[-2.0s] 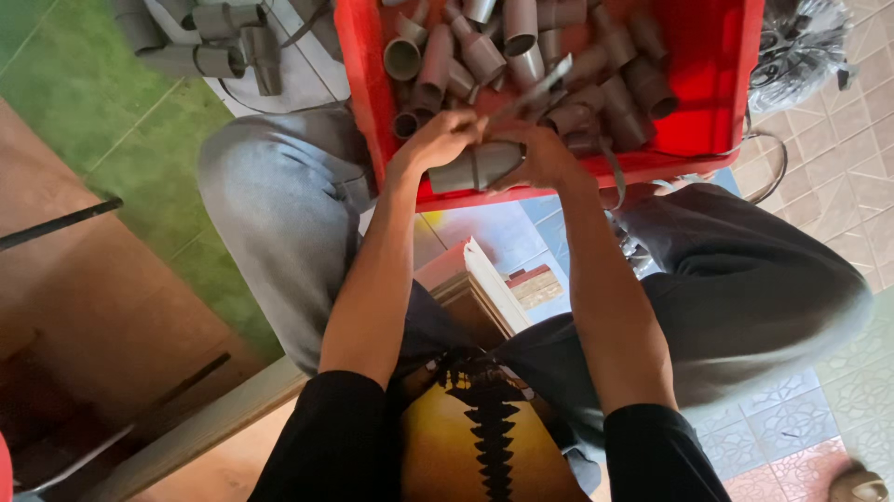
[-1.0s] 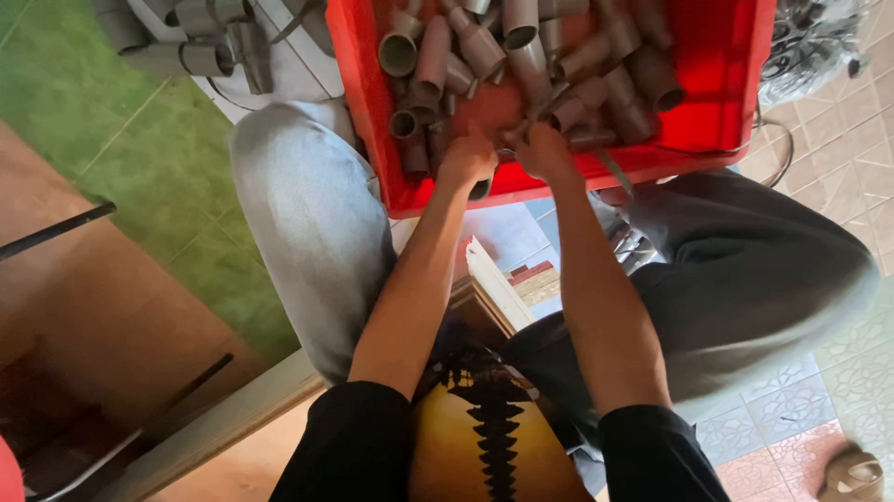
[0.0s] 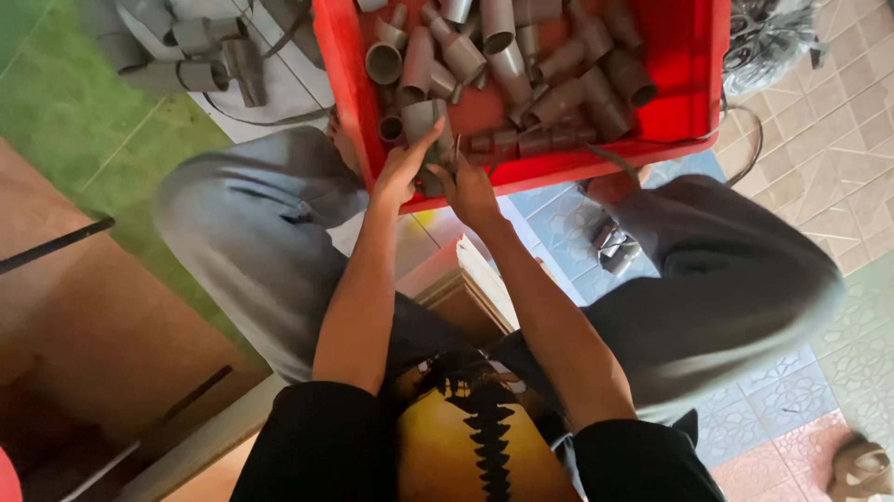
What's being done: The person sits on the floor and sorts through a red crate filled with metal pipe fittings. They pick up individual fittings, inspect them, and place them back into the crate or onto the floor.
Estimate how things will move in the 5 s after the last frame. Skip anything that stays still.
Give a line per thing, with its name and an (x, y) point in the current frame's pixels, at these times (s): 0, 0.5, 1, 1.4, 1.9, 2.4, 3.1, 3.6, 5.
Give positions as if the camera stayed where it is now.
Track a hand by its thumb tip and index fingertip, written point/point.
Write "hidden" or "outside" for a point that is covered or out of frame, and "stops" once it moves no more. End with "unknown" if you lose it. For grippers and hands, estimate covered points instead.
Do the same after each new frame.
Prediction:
grey pipe reducer fitting: (429, 141) (421, 142) (445, 140) (445, 138) (463, 133) (448, 136) (499, 126) (491, 125) (468, 128)
thin grey strap: (460, 151) (481, 149) (506, 127) (478, 110) (493, 113) (482, 127) (515, 136) (501, 132) (501, 128)
left hand: (454, 128)/(415, 157) (446, 105)/(414, 140) (473, 109)/(431, 121) (474, 112)/(425, 117) (503, 103)/(460, 107) (439, 94)/(425, 115) (515, 175)/(505, 161) (497, 98)/(501, 114) (406, 88)/(416, 101)
right hand: (425, 168)/(446, 165) (464, 134)/(466, 132) (498, 99)/(492, 98) (460, 100)/(471, 124) (476, 100)/(497, 97) (457, 132)/(463, 124) (499, 81)/(500, 104) (469, 124)/(477, 125) (549, 111)/(556, 112)

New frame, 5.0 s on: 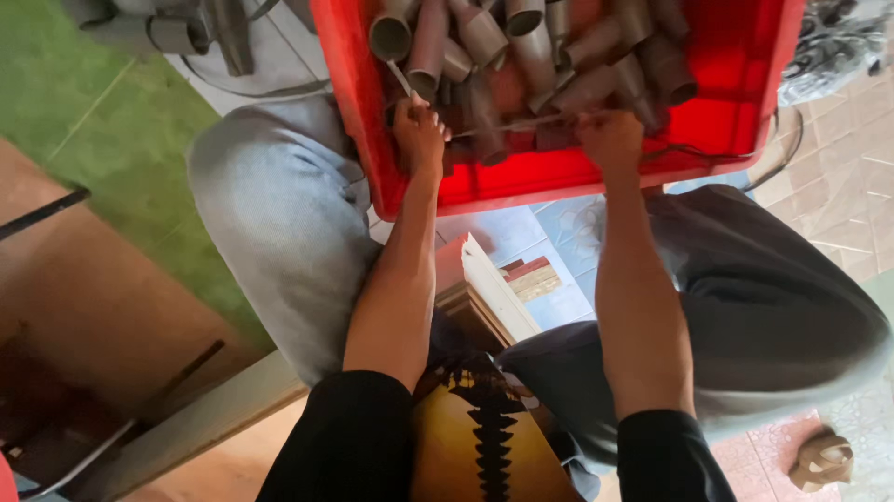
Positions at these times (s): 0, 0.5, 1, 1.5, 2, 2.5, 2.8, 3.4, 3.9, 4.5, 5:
grey pipe reducer fitting: (482, 123) (489, 131) (490, 147) (492, 146) (493, 142) (495, 132) (482, 130) (479, 111) (482, 106) (476, 102) (494, 121)
thin grey strap: (520, 125) (543, 124) (536, 136) (514, 148) (516, 135) (513, 145) (492, 148) (530, 106) (529, 104) (510, 112) (520, 124)
left hand: (414, 74)/(425, 90) (517, 156)/(499, 112) (503, 166)/(491, 153) (503, 164)/(502, 154) (489, 155)/(495, 151) (502, 144)/(474, 132) (494, 152)/(472, 146) (483, 121)/(468, 140) (499, 117)/(477, 137) (505, 109)/(491, 123) (489, 90)/(458, 106)
right hand: (574, 107)/(582, 107) (606, 72)/(588, 97) (613, 54)/(606, 73) (489, 169)/(506, 160) (489, 150)/(489, 147) (509, 169)/(514, 116) (481, 174)/(496, 131) (507, 151)/(556, 85) (510, 117)/(551, 52) (473, 135)/(485, 68) (476, 142)/(515, 102)

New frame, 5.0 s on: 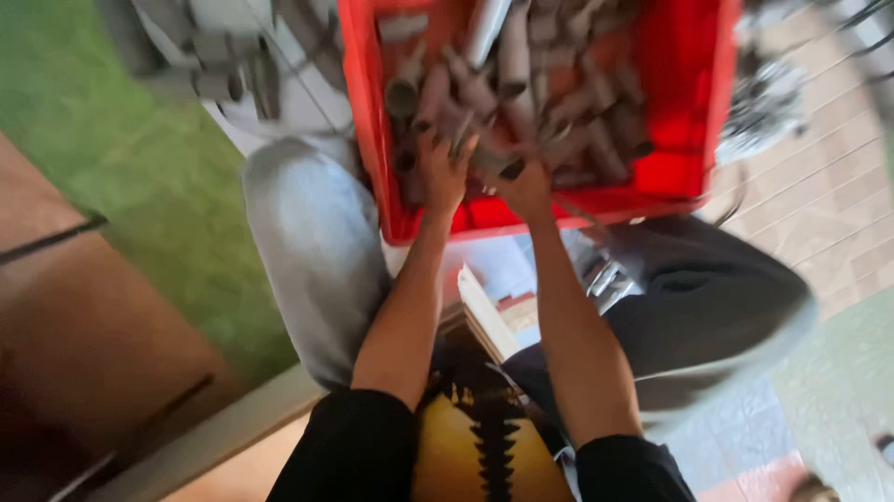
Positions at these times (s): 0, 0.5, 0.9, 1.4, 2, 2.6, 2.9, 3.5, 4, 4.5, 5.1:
grey pipe reducer fitting: (487, 158) (489, 186) (487, 181) (498, 201) (488, 162) (475, 157) (457, 153) (465, 162) (481, 191) (490, 199) (496, 210)
thin grey strap: (510, 160) (517, 178) (516, 169) (517, 179) (519, 164) (535, 184) (543, 185) (521, 167) (513, 154) (481, 153) (478, 152)
left hand: (485, 130)/(458, 143) (496, 167)/(461, 180) (485, 169)/(454, 187) (525, 199)/(485, 205) (505, 129)/(477, 97) (493, 105)/(439, 105) (486, 116)/(446, 108) (494, 128)/(442, 108) (519, 152)/(491, 135) (464, 136)/(461, 127) (479, 129)/(497, 146)
right hand: (472, 175)/(505, 145) (462, 209)/(495, 177) (479, 207)/(527, 168) (468, 235)/(496, 219) (464, 185)/(486, 181) (483, 191)/(497, 159) (481, 177)/(495, 192) (493, 167)/(492, 186) (497, 161)/(490, 162) (455, 192)/(485, 147) (467, 204)/(487, 189)

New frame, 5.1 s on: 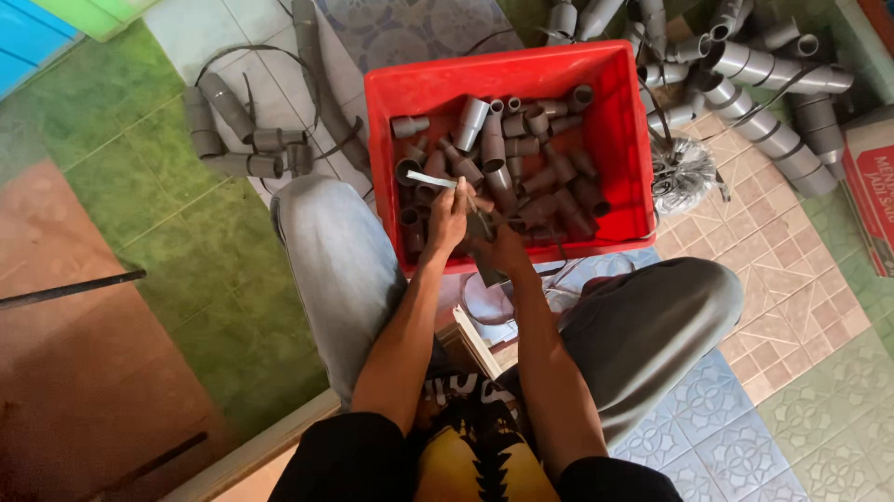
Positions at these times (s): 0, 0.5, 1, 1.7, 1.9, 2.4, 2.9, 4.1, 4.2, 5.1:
thin grey strap: (468, 199) (462, 211) (477, 223) (475, 222) (482, 215) (490, 212) (466, 225) (471, 229) stops
left hand: (467, 174)/(481, 190) (438, 177)/(458, 197) (421, 184)/(440, 204) (443, 187)/(450, 213) (479, 203)/(474, 226) (491, 225)/(480, 237) (456, 191)/(469, 207) (485, 243)/(480, 235) (483, 244)/(479, 233) (477, 242)/(477, 231)
right hand: (461, 244)/(477, 236) (461, 221)/(465, 222) (478, 219)/(494, 257) (469, 205)/(482, 242) (473, 208)/(489, 234) (490, 212)/(486, 220) (461, 228)/(462, 219) (468, 220)/(467, 222) (468, 222)/(474, 208) (470, 237)/(461, 229)

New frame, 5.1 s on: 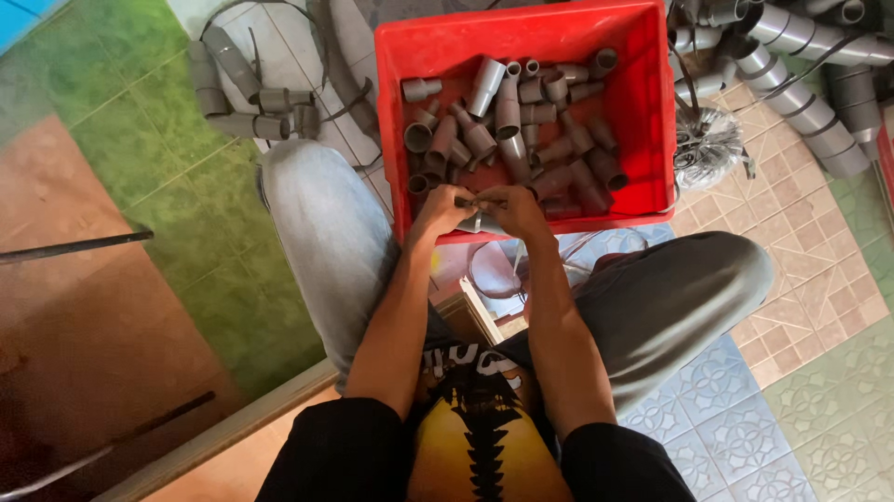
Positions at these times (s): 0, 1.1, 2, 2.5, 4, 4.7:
grey pipe reducer fitting: (482, 220) (488, 221) (488, 218) (486, 212) (453, 175) (482, 182)
thin grey strap: (476, 204) (478, 200) (486, 204) (484, 201) (497, 189) (508, 201)
left hand: (485, 213)/(486, 202) (485, 208)/(486, 198) (490, 213)/(494, 203) (490, 205)/(488, 196) (476, 179)/(470, 195) (513, 203)/(495, 227)
right hand: (478, 207)/(469, 199) (466, 212)/(477, 190) (482, 219)/(495, 206) (493, 213)/(495, 224) (458, 230)/(467, 249) (501, 185)/(502, 203)

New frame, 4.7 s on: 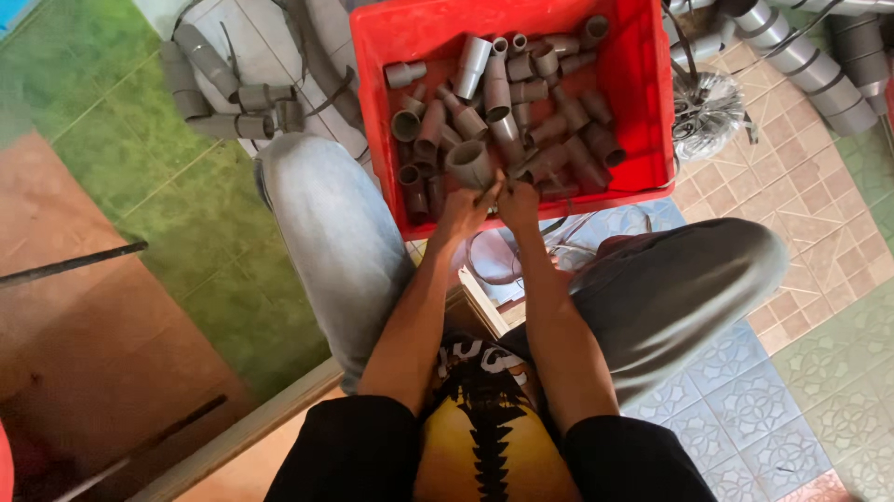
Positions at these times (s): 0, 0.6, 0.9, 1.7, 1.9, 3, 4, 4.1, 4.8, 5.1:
grey pipe reducer fitting: (474, 170) (473, 168) (479, 169) (494, 171) (506, 172) (506, 181) (490, 171) (491, 175) (483, 184) (482, 184)
thin grey strap: (501, 188) (492, 195) (505, 195) (523, 183) (520, 177) (538, 170) (567, 164) (574, 164) (504, 166) (496, 171)
left hand: (507, 190)/(490, 216) (468, 173)/(452, 197) (480, 198)/(465, 179) (517, 206)/(512, 190) (503, 189)/(492, 187) (535, 186)/(525, 188) (510, 178)/(499, 198) (514, 186)/(497, 202) (509, 165)/(503, 172) (495, 160)/(503, 161)
right hand: (493, 172)/(496, 190) (516, 155)/(505, 185) (494, 165)/(487, 187) (524, 151)/(502, 182) (534, 149)/(519, 163) (538, 177)/(537, 183) (543, 173)/(532, 156) (565, 158)/(540, 161) (467, 216)/(465, 184) (475, 192)/(480, 193)

